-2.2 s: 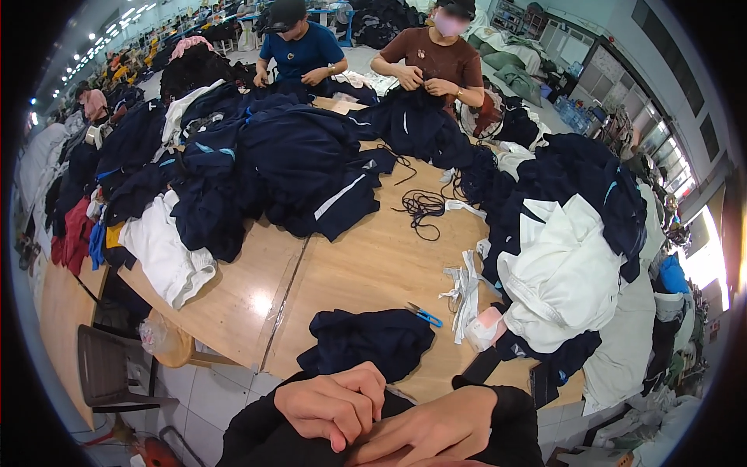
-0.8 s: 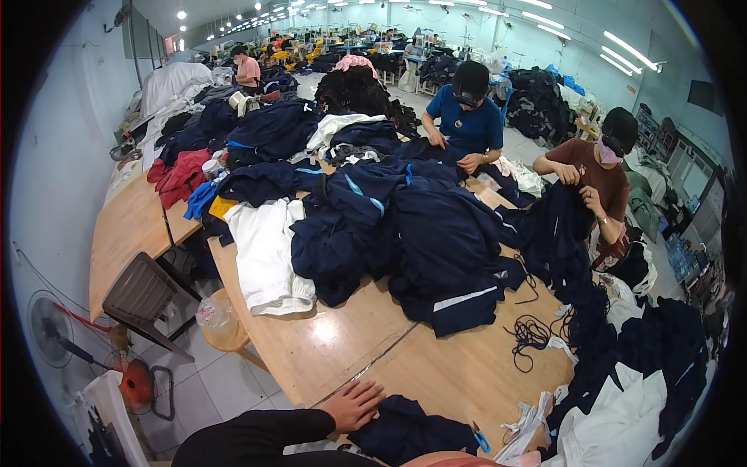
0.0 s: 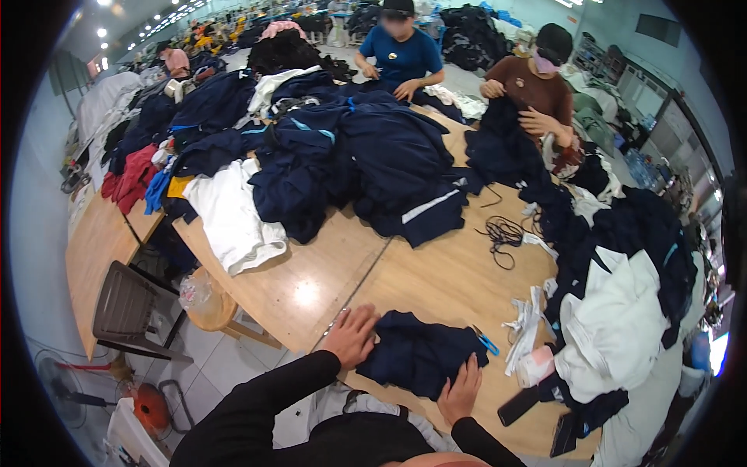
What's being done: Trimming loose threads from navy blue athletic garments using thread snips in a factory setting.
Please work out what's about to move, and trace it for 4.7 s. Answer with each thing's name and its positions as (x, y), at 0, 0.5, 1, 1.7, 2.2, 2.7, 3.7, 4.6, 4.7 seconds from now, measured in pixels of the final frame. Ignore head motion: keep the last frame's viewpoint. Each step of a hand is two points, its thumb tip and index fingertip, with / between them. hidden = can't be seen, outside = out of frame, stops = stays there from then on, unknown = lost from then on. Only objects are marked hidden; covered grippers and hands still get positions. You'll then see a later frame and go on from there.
left hand: (372, 339)/(374, 313) (426, 438)/(446, 418) outside/(434, 444) (309, 449)/(336, 440) (323, 449)/(378, 438) (338, 442)/(386, 434) (373, 410)/(413, 390) outside outside
right hand: (447, 382)/(467, 361) (416, 406)/(430, 384) (417, 426)/(418, 418) outside/(415, 460) outside/(397, 453) (405, 466)/(401, 453) outside/(406, 457) outside outside/(405, 466)

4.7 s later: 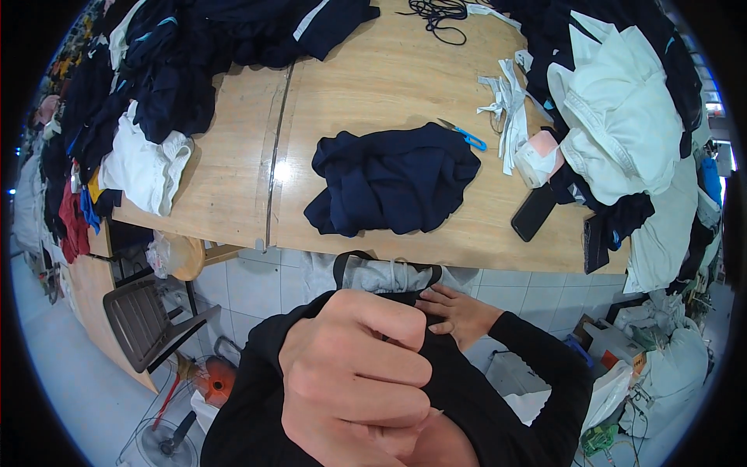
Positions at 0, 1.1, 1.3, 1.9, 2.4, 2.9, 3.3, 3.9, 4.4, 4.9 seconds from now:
blue thread snips: (465, 135) (465, 135) (465, 135) (465, 135) (465, 135) (465, 135) (465, 135) (465, 135) (482, 121) (493, 178)
left hand: (479, 442)/outside (366, 186)/(417, 182) (373, 199)/(409, 195) (294, 233)/(302, 237) (402, 380)/outside (387, 392)/(391, 428) (319, 173)/(312, 161) (320, 180)/(318, 180) (346, 201)/(344, 204) (390, 238)/(387, 235)
right hand: (444, 358)/(423, 333) (455, 298)/(440, 270) (472, 218)/(476, 209) (466, 169)/(483, 142) (457, 183)/(466, 157) (461, 182)/(466, 159) (466, 190)/(470, 169) (465, 189)/(469, 168) (488, 148)/(492, 132) (509, 188)/(506, 177)

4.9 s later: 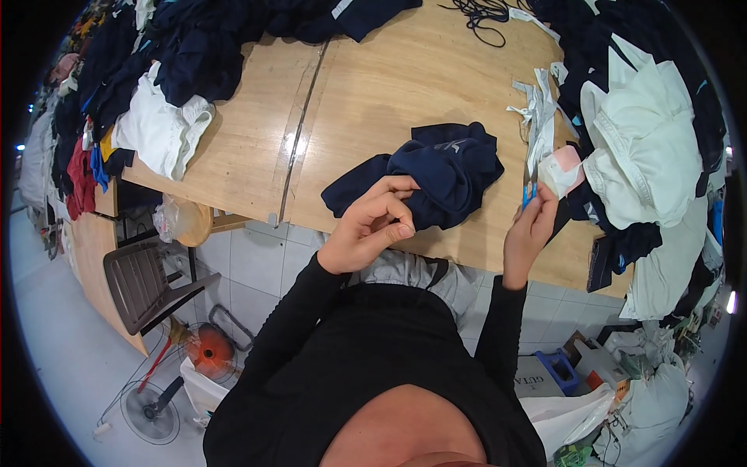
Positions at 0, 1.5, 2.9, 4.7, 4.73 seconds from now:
navy athletic garment with blue accents: (430, 175) (437, 176) (434, 176) (430, 199) (431, 198)
blue thread snips: (529, 193) (493, 246) (439, 228) (528, 194) (528, 194)
left hand: (411, 232)/(409, 228) (412, 218)/(411, 207) (415, 217)/(404, 211) (382, 271)/(395, 249) (381, 275)/(393, 250)
right hand: (529, 198)/(528, 187) (470, 220)/(482, 226) (431, 233)/(453, 225) (472, 188)/(488, 173) (474, 195)/(489, 176)

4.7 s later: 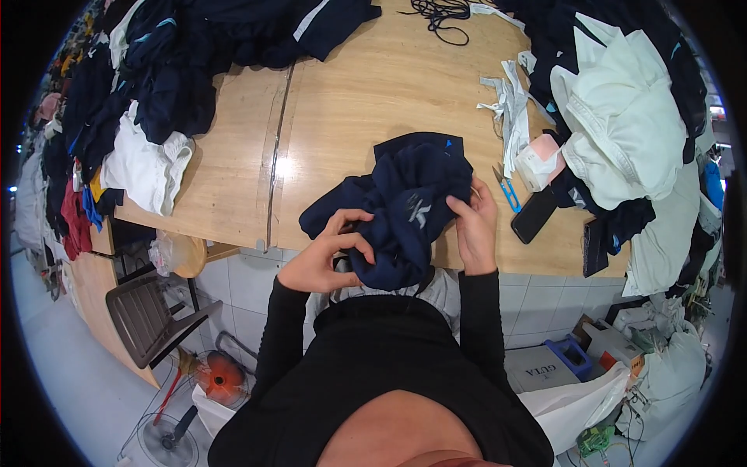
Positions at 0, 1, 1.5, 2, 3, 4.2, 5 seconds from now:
navy athletic garment with blue accents: (399, 208) (399, 207) (410, 211) (387, 212) (392, 180) (422, 193) (413, 201)
left hand: (365, 287)/(372, 262) (338, 226)/(332, 217) (331, 221)/(332, 200) (297, 272)/(294, 203) (320, 191)/(330, 169) (385, 209)/(382, 196) (317, 205)/(325, 190)
right hand: (451, 196)/(464, 175) (483, 227)/(482, 209) (501, 220)/(513, 207) (509, 224)/(520, 200) (447, 208)/(463, 179) (463, 223)/(468, 182) (475, 220)/(477, 177)

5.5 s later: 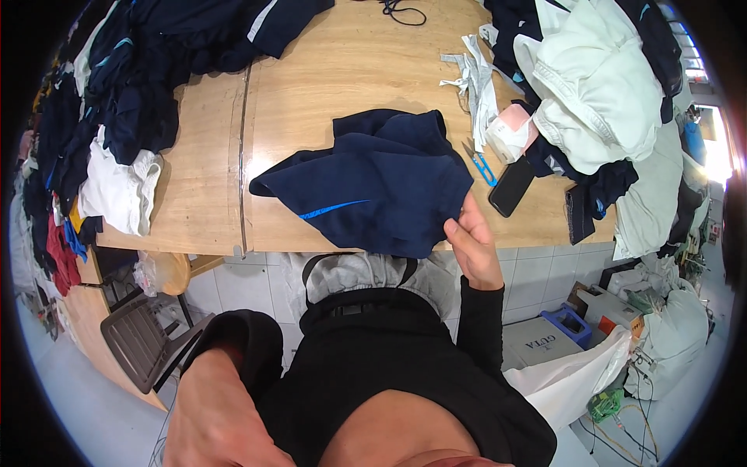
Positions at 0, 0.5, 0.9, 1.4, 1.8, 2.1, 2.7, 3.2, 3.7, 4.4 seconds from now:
navy athletic garment with blue accents: (379, 187) (376, 186) (376, 183) (406, 178) (412, 172) (376, 171) (360, 164) stops
blue thread snips: (481, 165) (481, 165) (481, 165) (481, 165) (481, 165) (481, 165) (481, 165) (481, 165) (481, 165) (464, 208)
right hand: (445, 223)/(448, 172) (441, 231)/(441, 175) (456, 235)/(457, 173) (478, 219)/(478, 166) (495, 214)/(495, 166) (460, 167)/(460, 139) (408, 196)/(408, 189) (423, 199)/(411, 195) (447, 177)/(448, 168) (456, 199)/(466, 186)

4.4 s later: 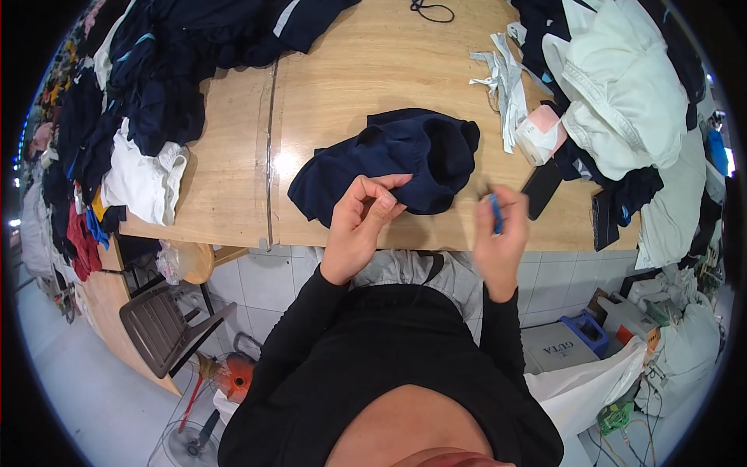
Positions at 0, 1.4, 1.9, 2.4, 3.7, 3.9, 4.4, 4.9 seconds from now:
navy athletic garment with blue accents: (388, 161) (385, 167) (391, 166) (392, 165) (370, 165) stops
blue thread snips: (494, 210) (486, 122) (486, 122) (486, 122) (486, 122) (486, 122) (474, 158) (480, 211)
left hand: (388, 194)/(390, 199) (412, 183)/(394, 138) (325, 178)/(306, 145) (339, 166)/(327, 139) (388, 206)/(386, 192) (381, 206)/(380, 184) (383, 214)/(369, 183) (373, 208)/(359, 205)
right hand: (486, 201)/(496, 187) (486, 190)/(502, 164) (480, 186)/(486, 170) (464, 153)/(473, 132) (413, 185)/(417, 182) (462, 157)/(467, 153) (477, 174)/(484, 163) (466, 208)/(479, 193)

